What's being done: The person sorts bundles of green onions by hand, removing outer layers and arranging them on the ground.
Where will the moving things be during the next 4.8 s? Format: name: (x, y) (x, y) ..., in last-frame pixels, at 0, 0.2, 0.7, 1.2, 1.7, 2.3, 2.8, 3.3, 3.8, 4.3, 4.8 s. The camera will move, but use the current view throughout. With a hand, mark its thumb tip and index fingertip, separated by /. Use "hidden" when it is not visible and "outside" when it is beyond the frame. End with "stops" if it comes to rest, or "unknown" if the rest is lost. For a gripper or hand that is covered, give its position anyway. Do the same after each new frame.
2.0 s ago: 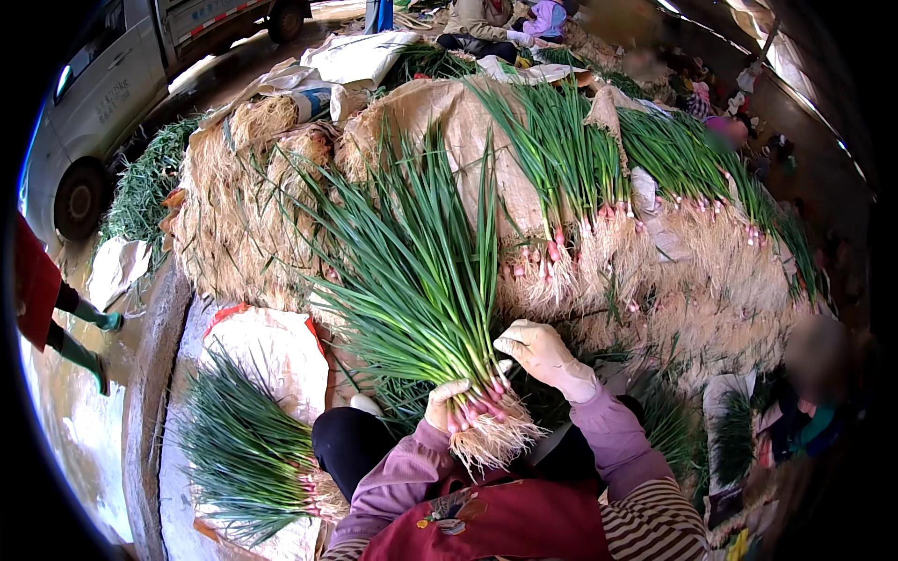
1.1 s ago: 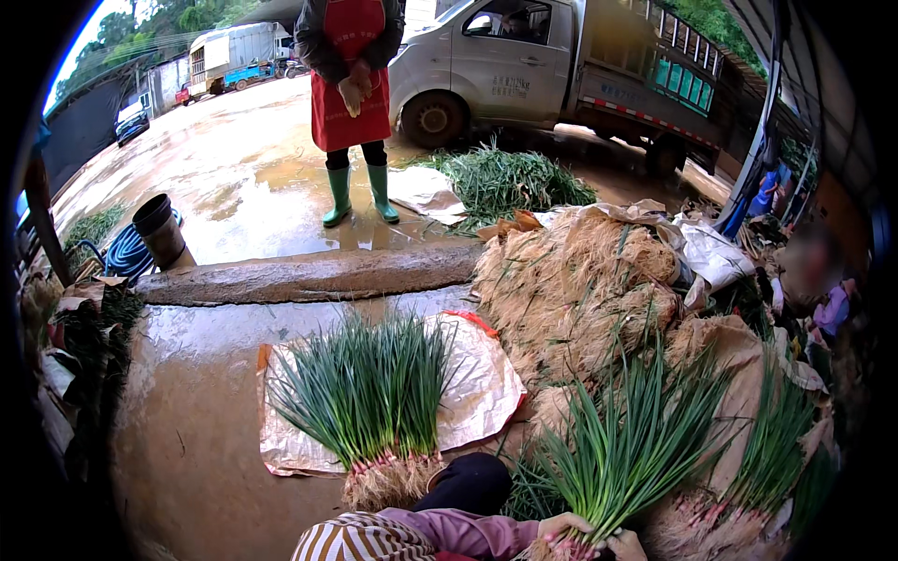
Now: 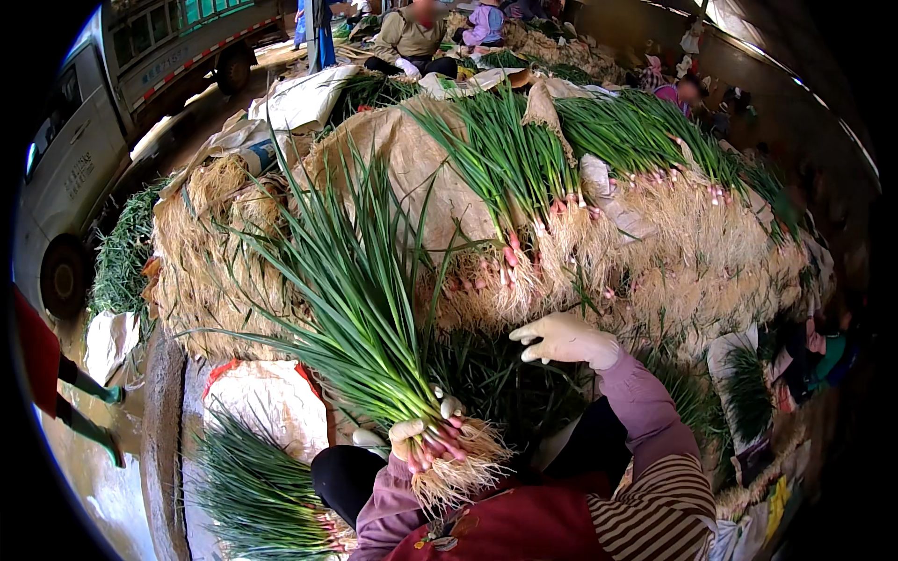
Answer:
large bunch of green onions: (376, 337) (393, 331) (407, 344) (395, 341) (398, 344) (398, 342) (413, 336) (403, 333) stops
single green onion: hidden hidden hidden (487, 203) (475, 288) (485, 297) hidden hidden hidden hidden hidden
left hand: (421, 419)/(445, 397) (431, 404)/(457, 372) (437, 398)/(472, 402) (430, 411)/(455, 379) (433, 403)/(470, 396) (441, 406)/(467, 386) (441, 404)/(467, 384) (430, 410)/(470, 413) (436, 412)/(464, 384) (443, 400)/(480, 398) (442, 407)/(471, 376)
right hand: (527, 337)/(519, 323) (529, 238)/(536, 240) (482, 357)/(490, 362) (498, 389)/(505, 387) (486, 387)/(496, 377) (480, 324)/(483, 329) (482, 385)/(484, 400) (473, 350)/(472, 360) (525, 204)/(534, 204) (480, 366)/(482, 362) (521, 204)/(531, 203)

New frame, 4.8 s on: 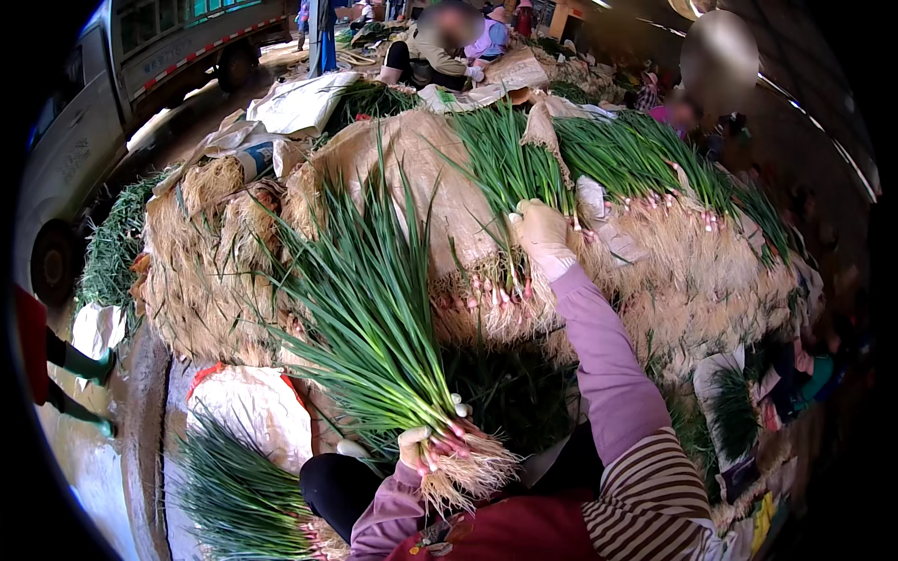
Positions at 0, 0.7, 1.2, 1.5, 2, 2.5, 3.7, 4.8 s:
large bunch of green onions: (386, 351) (394, 349) (379, 352) (366, 349) (378, 351) (379, 350) (370, 350) (387, 357)
left hand: (428, 427)/(456, 397) (403, 463)/(449, 436) (408, 429)/(448, 403) (398, 442)/(433, 405) (413, 425)/(447, 394) (411, 427)/(446, 397) (406, 453)/(439, 396) (411, 433)/(453, 433)
right hand: (511, 227)/(521, 225) (476, 344)/(485, 349) (509, 252)/(511, 246) (502, 326)/(502, 318) (510, 336)/(515, 331) (536, 295)/(537, 280) (565, 260)/(559, 240) (471, 358)/(466, 376)

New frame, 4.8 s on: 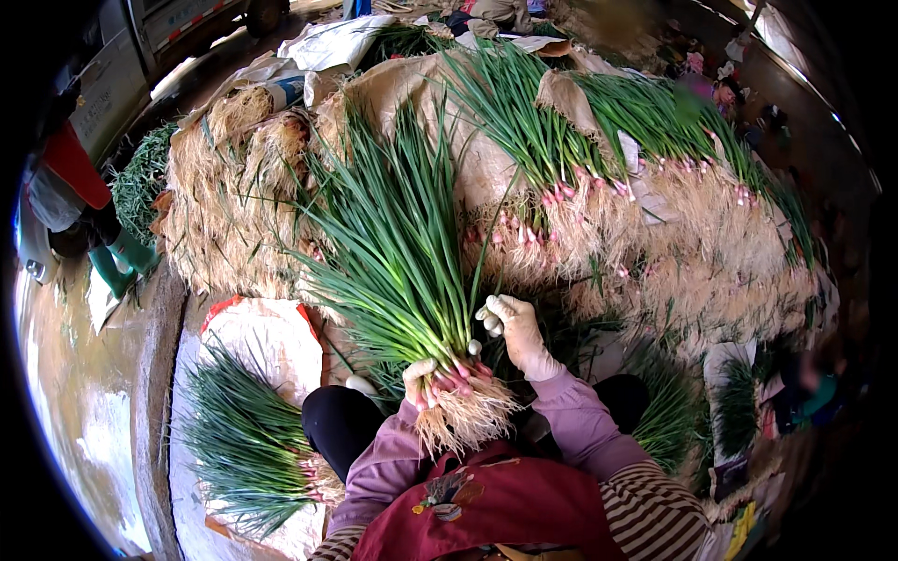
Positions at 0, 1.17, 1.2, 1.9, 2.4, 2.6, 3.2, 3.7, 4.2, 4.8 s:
large bunch of green onions: (404, 288) (395, 283) (397, 284) (411, 282) (399, 281) (396, 281) (402, 290) (407, 286) (414, 282) (424, 284)
single green onion: hidden hidden hidden hidden hidden hidden hidden hidden (496, 251) (489, 272)
left hand: (420, 368)/(463, 372) (430, 369)/(476, 337) (430, 366)/(477, 337) (422, 372)/(459, 376) (420, 364)/(462, 336) (413, 384)/(460, 356) (420, 366)/(454, 368) (409, 366)/(453, 349) (410, 379)/(450, 384) (420, 373)/(460, 358)
right hand: (490, 295)/(483, 314) (570, 163)/(571, 161) (563, 177)/(562, 175) (497, 311)/(492, 327) (503, 353)/(502, 345) (533, 332)/(533, 324) (480, 314)/(489, 314) (484, 319)/(493, 322) (506, 327)/(518, 322) (476, 323)/(477, 334)

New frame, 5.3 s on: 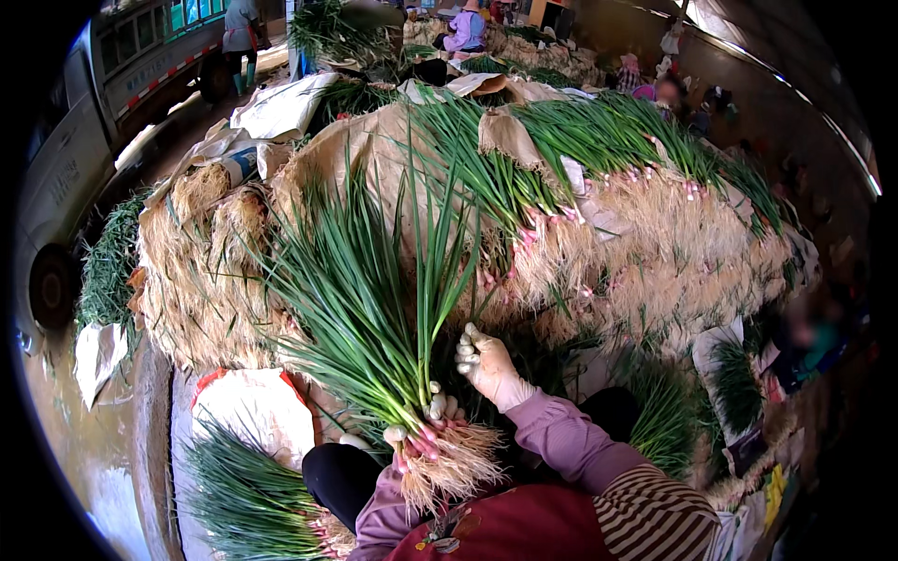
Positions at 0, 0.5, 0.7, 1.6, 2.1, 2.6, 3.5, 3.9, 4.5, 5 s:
single green onion: hidden (490, 192) (461, 280) hidden hidden hidden hidden hidden hidden hidden
left hand: (400, 430)/(437, 388) (419, 409)/(454, 382) (420, 406)/(461, 394) (413, 425)/(451, 391) (408, 450)/(443, 415) (408, 414)/(450, 405) (417, 430)/(447, 416) (400, 445)/(445, 403) (414, 428)/(445, 418) (416, 420)/(457, 412)
right hand: (462, 331)/(460, 348) (502, 225)/(513, 221) (474, 327)/(485, 327) (486, 270)/(494, 267) (468, 358)/(476, 361) (521, 277)/(529, 266) (461, 346)/(462, 354) (495, 303)/(507, 295) (489, 392)/(493, 401) (484, 360)/(492, 359)

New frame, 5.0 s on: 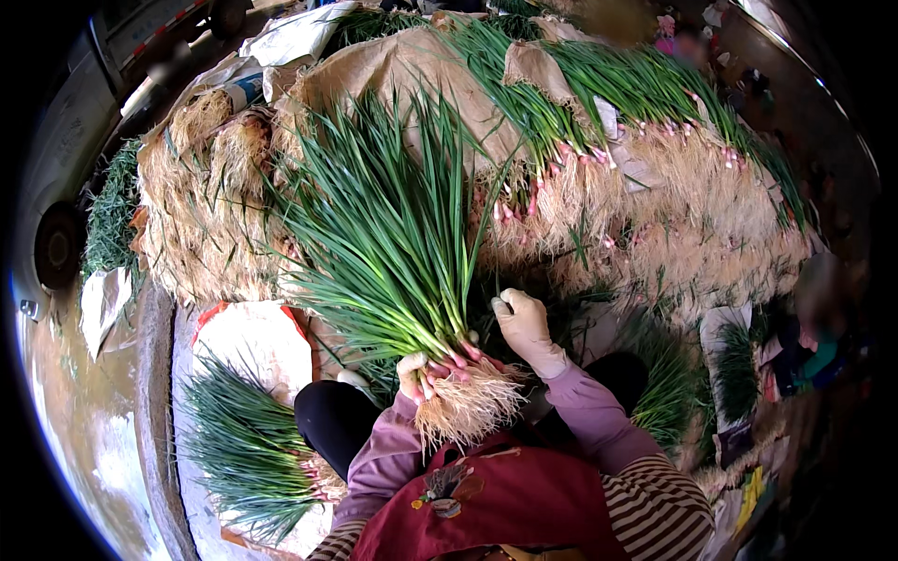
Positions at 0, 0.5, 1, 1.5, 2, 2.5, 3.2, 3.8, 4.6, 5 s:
large bunch of green onions: (401, 278) (400, 280) (396, 274) (389, 270) (389, 272) (418, 258) (150, 463) (250, 455) (242, 447) (245, 440)
pair of thin green onions: hidden (511, 252) (724, 324) hidden hidden hidden hidden hidden hidden hidden
left hand: (413, 364)/(458, 358) (408, 371)/(453, 366) (403, 389)/(439, 373) (410, 400)/(440, 361) (413, 369)/(457, 321) (474, 293)/(490, 288) (214, 555)/(196, 500) (277, 466)/(278, 450) (301, 446)/(310, 440) (314, 455)/(322, 455)
right hand: (492, 303)/(501, 302) (502, 293)/(492, 297) (692, 348)/(689, 347) (478, 338)/(462, 322) (531, 318)/(541, 288) (542, 373)/(529, 385) (501, 343)/(490, 321) (511, 342)/(504, 327) (289, 444)/(272, 417) (314, 448)/(292, 410)

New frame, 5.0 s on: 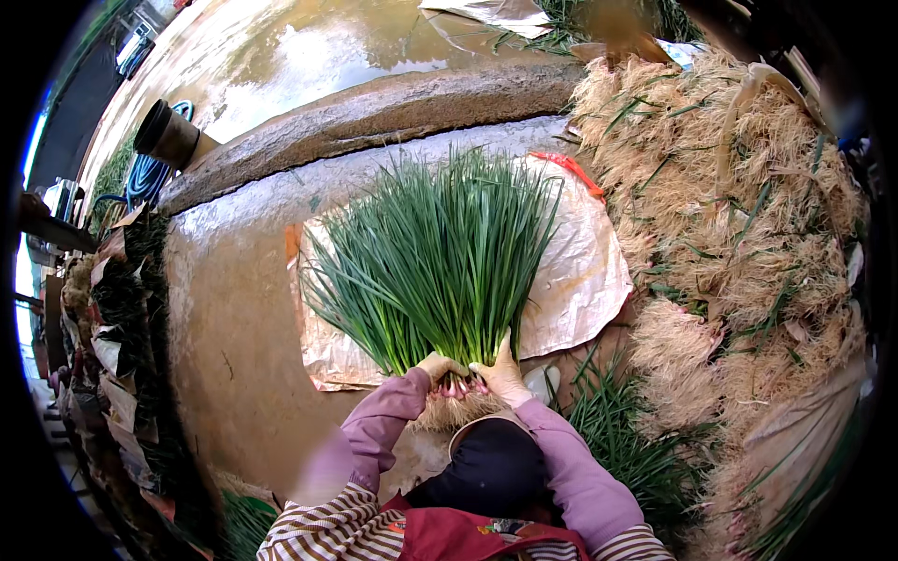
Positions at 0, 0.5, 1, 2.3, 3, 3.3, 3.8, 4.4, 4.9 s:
large bunch of green onions: (456, 273) (478, 272) (494, 285) stops
green onion with pink bulb: hidden hidden hidden (784, 523) outside outside (712, 545) hidden hidden
green onion with pink bulb: hidden hidden hidden hidden hidden hidden hidden (786, 513) outside
left hand: (466, 371)/(466, 374) (486, 371)/(456, 343) (484, 341)/(485, 310) (686, 541)/(704, 525) outside outside outside (755, 548)/(755, 539) outside
right hand: (474, 366)/(513, 327) (486, 367)/(515, 325) (535, 370)/(544, 344) (750, 549)/(746, 552) outside outside outside unknown

